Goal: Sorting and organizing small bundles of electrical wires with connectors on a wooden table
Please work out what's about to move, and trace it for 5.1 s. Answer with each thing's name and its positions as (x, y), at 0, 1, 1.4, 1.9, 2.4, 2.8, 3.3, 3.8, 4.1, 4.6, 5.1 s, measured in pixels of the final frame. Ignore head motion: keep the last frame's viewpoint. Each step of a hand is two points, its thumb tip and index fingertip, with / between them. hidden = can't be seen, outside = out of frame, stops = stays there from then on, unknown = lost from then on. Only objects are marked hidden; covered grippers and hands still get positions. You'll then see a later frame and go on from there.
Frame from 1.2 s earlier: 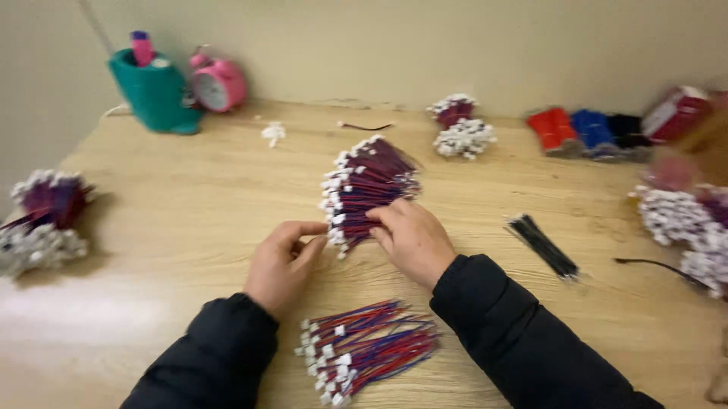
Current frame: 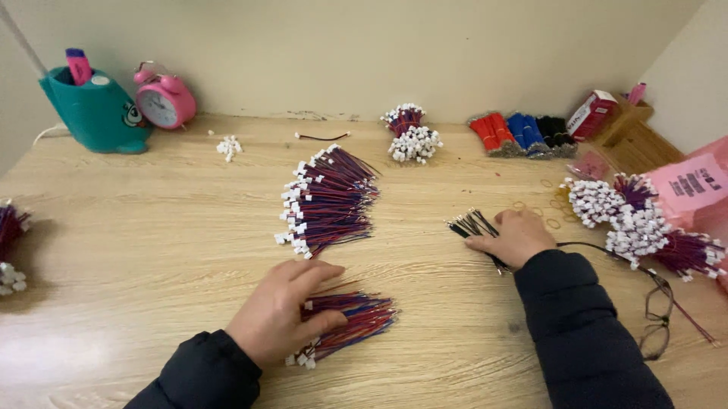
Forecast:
bundle of black wires: (482, 239) (496, 209) (458, 214) (372, 218) (332, 244) (326, 249) (322, 263) (334, 239) (338, 241) (335, 243) (330, 246)
single red and blue wire with white connector: hidden hidden hidden hidden (309, 296) (309, 296) (312, 297) (315, 260) stops
left hand: (346, 317)/(341, 272) (308, 253)/(308, 232) (315, 256)/(306, 232) (305, 201)/(301, 173) (291, 262)/(291, 251) (285, 304)/(288, 296) (289, 306)/(288, 299) (299, 260)/(302, 245) (301, 260)/(305, 253) (303, 258)/(304, 250) (307, 266)/(304, 249)
right hand: (465, 241)/(497, 226) (493, 191)/(486, 198) (456, 210)/(448, 215) (380, 221)/(370, 226) (323, 245)/(328, 255) (319, 257)/(318, 259) (315, 273)/(317, 278) (326, 247)/(325, 252) (332, 249)/(332, 251) (332, 252)/(331, 254) (328, 253)/(329, 257)

